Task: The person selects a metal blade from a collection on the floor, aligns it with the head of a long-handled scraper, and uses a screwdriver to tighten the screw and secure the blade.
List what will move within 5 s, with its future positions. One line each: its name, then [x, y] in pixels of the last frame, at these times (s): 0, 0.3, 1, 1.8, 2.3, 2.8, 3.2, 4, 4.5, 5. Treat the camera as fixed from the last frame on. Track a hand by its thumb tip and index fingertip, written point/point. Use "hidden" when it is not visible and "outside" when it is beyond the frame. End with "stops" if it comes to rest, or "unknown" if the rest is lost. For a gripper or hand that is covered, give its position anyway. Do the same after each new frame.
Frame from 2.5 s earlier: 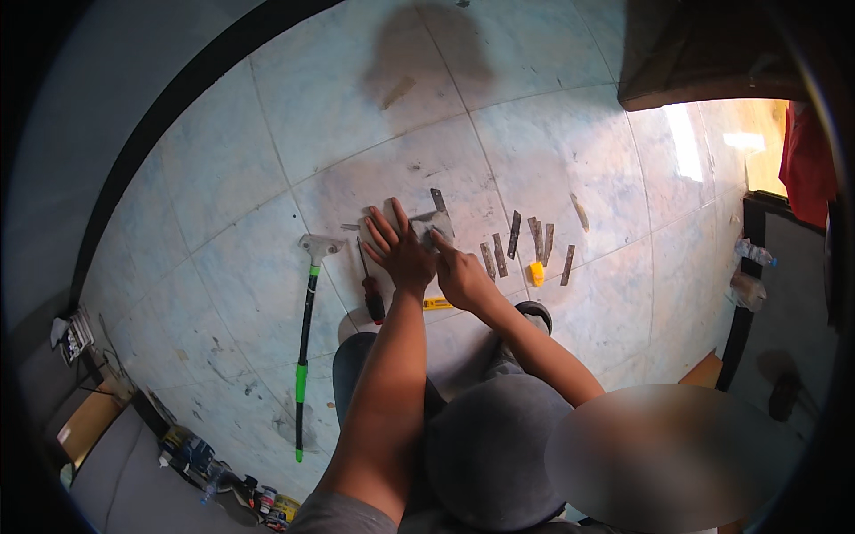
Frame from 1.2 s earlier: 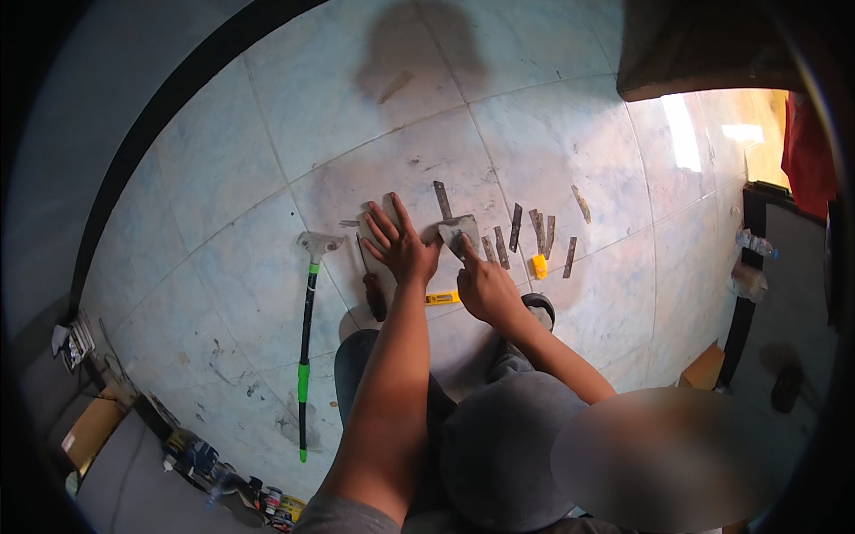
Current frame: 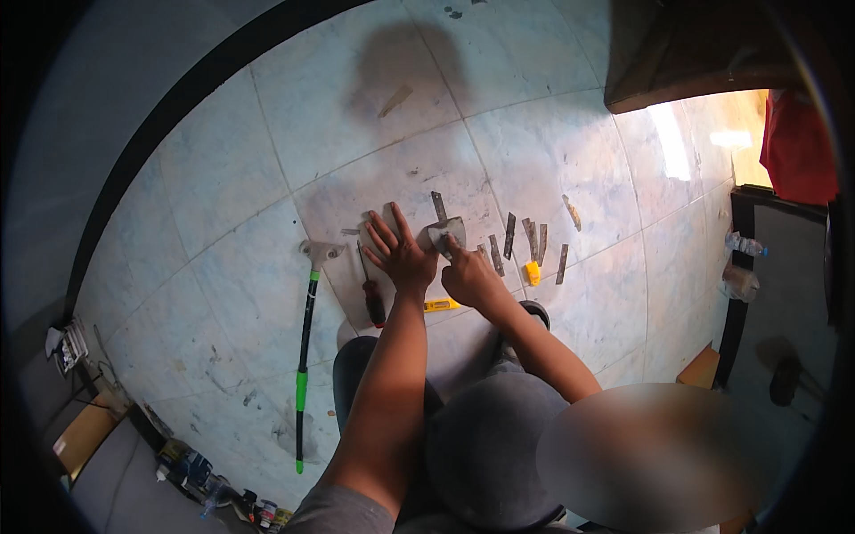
metal putty knife with pale handle: [452, 246] [451, 241] [439, 219] [439, 207] [457, 251] [443, 217] [445, 223] [446, 216] [519, 233] [517, 264]
left hand: [444, 238]/[390, 205] [442, 236]/[391, 205] [435, 237]/[384, 204] [437, 237]/[385, 208] [444, 238]/[387, 207] [435, 242]/[387, 208] [435, 243]/[386, 208] [438, 239]/[388, 209] [430, 230]/[392, 201] [417, 230]/[397, 197]
right hand: [446, 267]/[447, 234] [443, 264]/[449, 231] [431, 246]/[438, 212] [435, 229]/[439, 193] [451, 273]/[451, 241] [433, 238]/[439, 209] [435, 244]/[443, 211] [439, 236]/[444, 206] [513, 258]/[536, 220] [514, 292]/[536, 248]

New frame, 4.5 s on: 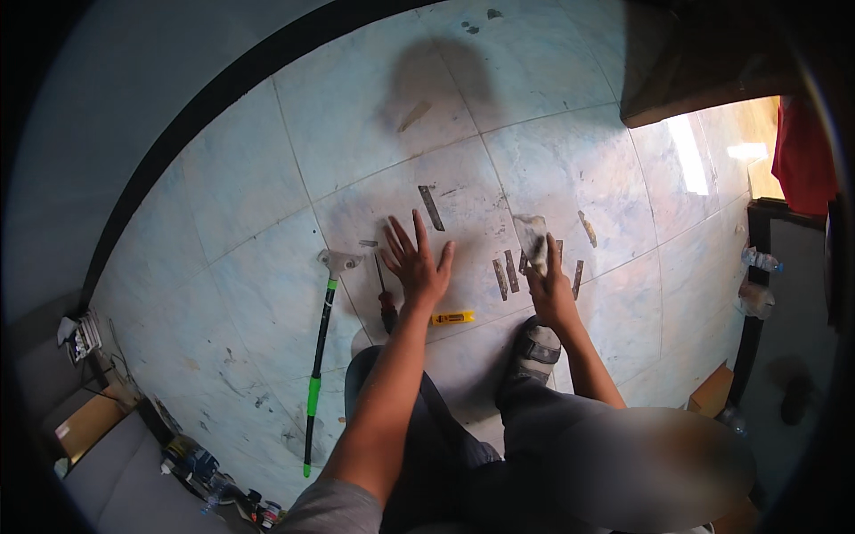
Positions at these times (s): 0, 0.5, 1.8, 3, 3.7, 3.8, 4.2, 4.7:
metal putty knife with pale handle: [536, 248] [536, 281] [466, 256] [460, 233] [463, 231] [457, 241] [472, 240] [473, 238]
snap-off metal blade: [432, 208] [448, 229] [448, 215] stops
right hand: [530, 273]/[554, 235] [529, 307]/[553, 264] [460, 275]/[466, 248] [455, 254]/[460, 224] [457, 252]/[461, 220] [452, 260]/[454, 229] [472, 256]/[469, 228] [471, 251]/[471, 224]

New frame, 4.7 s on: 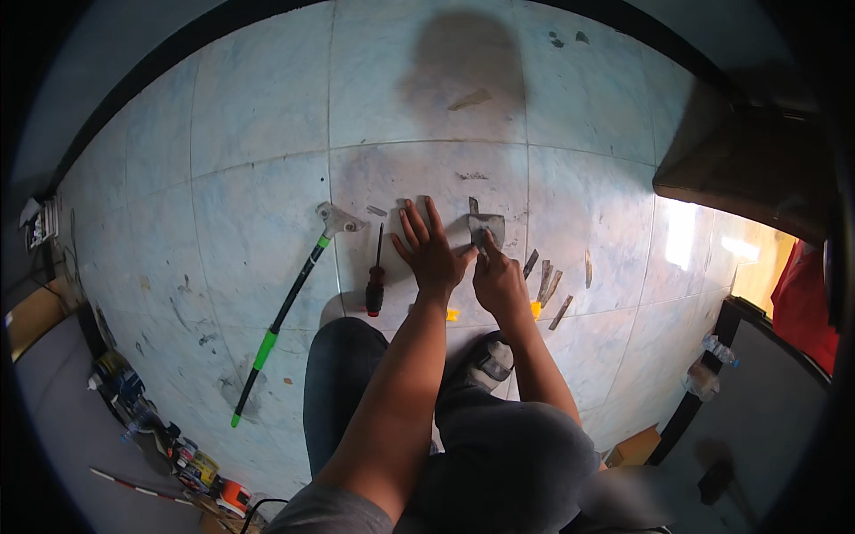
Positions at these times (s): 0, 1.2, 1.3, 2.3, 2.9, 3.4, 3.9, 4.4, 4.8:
metal putty knife with pale handle: [488, 243] [487, 234] [488, 235] [473, 226] [496, 201] [594, 211] [594, 223] stops
snap-off metal blade: [473, 210] [473, 210] [473, 210] [473, 210] [473, 210] [473, 210] [477, 224] [470, 229] [472, 231]
long scraper with green and black handle: [283, 310] [283, 310] [283, 310] [283, 310] [283, 310] [283, 310] [283, 310] [297, 292] [296, 296]
left hand: [473, 246]/[424, 198] [471, 243]/[421, 196] [472, 244]/[422, 197] [467, 244]/[422, 199] [479, 243]/[425, 198] [463, 239]/[417, 197] [362, 232]/[344, 211] [319, 254]/[306, 242] [317, 259]/[307, 250]
right hand: [479, 253]/[485, 227] [477, 243]/[484, 217] [477, 245]/[484, 219] [470, 244]/[473, 220] [493, 211]/[500, 190] [565, 232]/[592, 207] [465, 238]/[479, 223] [476, 243]/[475, 235] [477, 242]/[479, 232]

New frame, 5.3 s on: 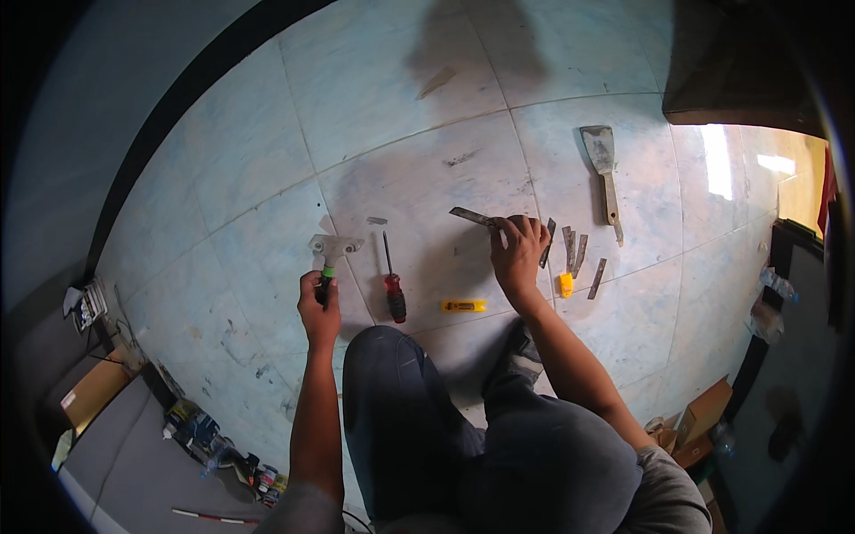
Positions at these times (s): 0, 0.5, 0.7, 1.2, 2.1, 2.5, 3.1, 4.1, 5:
snap-off metal blade: [474, 218] [495, 232] [483, 226] hidden hidden hidden hidden hidden hidden
long scraper with green and black handle: [322, 319] [320, 313] [326, 317] [260, 422] hidden hidden hidden hidden hidden
left hand: [332, 281]/[322, 274] [333, 283]/[322, 275] [345, 294]/[332, 285] [290, 394]/[279, 400] unknown
right hand: [495, 228]/[497, 220] [488, 238]/[492, 232] [512, 238]/[513, 235] unknown

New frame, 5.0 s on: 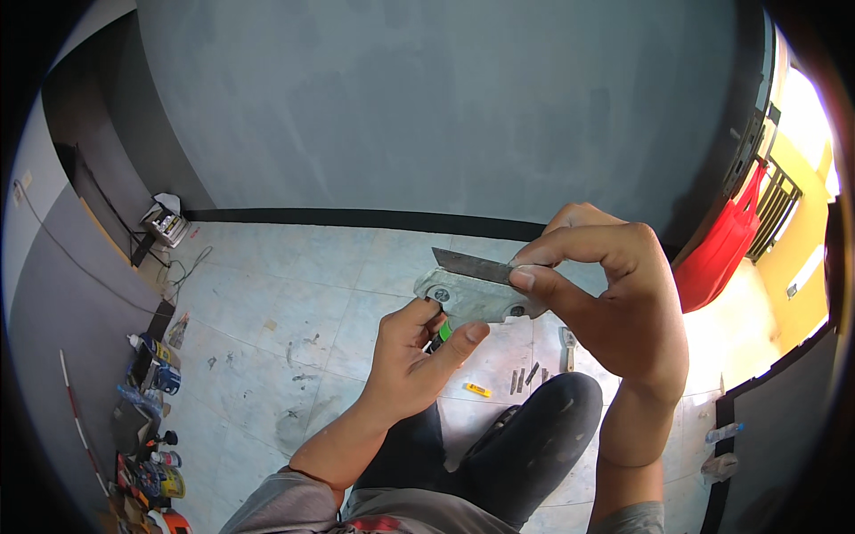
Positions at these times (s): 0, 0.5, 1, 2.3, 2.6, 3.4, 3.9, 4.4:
snap-off metal blade: [481, 267] [521, 225] [577, 225] [461, 265] [462, 269] [445, 252] [451, 254] [434, 248]
long scraper with green and black handle: [434, 347] [432, 349] [401, 345] [422, 342] [425, 342] [404, 328] [406, 325] [393, 321]
left hand: [479, 326]/[469, 322] [473, 333]/[468, 316] [433, 296]/[437, 299] [469, 322]/[469, 301] [470, 324]/[470, 302] [447, 304]/[451, 293] [443, 303]/[447, 293] [431, 300]/[437, 288]
right hand: [526, 280]/[525, 267] [556, 245]/[553, 241] [596, 231]/[598, 225] [492, 280]/[494, 253] [489, 283]/[488, 260] [504, 264]/[508, 259] [498, 268]/[503, 263] [487, 251]/[493, 245]

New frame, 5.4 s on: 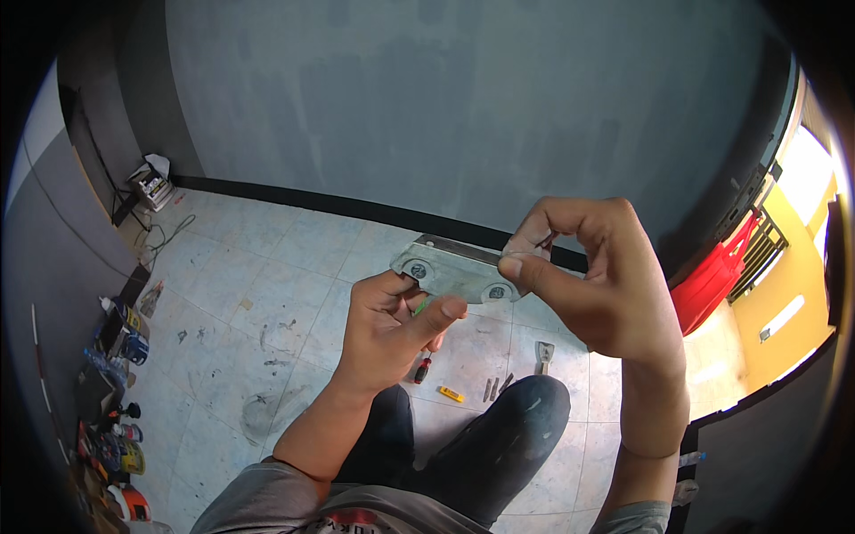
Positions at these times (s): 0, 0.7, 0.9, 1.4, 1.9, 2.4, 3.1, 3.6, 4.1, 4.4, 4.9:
snap-off metal blade: [466, 251] [478, 247] [468, 247] [470, 247] [479, 251] [464, 234] [471, 219] [453, 215] [425, 201] hidden hidden
long scraper with green and black handle: [414, 319] [422, 317] [415, 317] [418, 315] [423, 315] [413, 322] [425, 310] [411, 311] [404, 312] [406, 277] [287, 272]
left hand: [456, 301]/[458, 298] [462, 299]/[451, 304] [459, 300]/[449, 304] [459, 298]/[458, 300] [462, 288]/[464, 278] [406, 268]/[450, 267] [405, 212]/[474, 235] [374, 210]/[456, 236] [338, 187]/[421, 251] [373, 142]/[396, 187] [260, 114]/[263, 121]
right hand: [517, 262]/[525, 263] [519, 260]/[529, 264] [515, 259]/[523, 262] [516, 261]/[524, 263] [523, 268]/[524, 263] [621, 246]/[601, 235] [572, 328]/[560, 324] [555, 331]/[545, 325] [566, 339]/[561, 330] [515, 378]/[519, 375] [415, 384]/[431, 381]

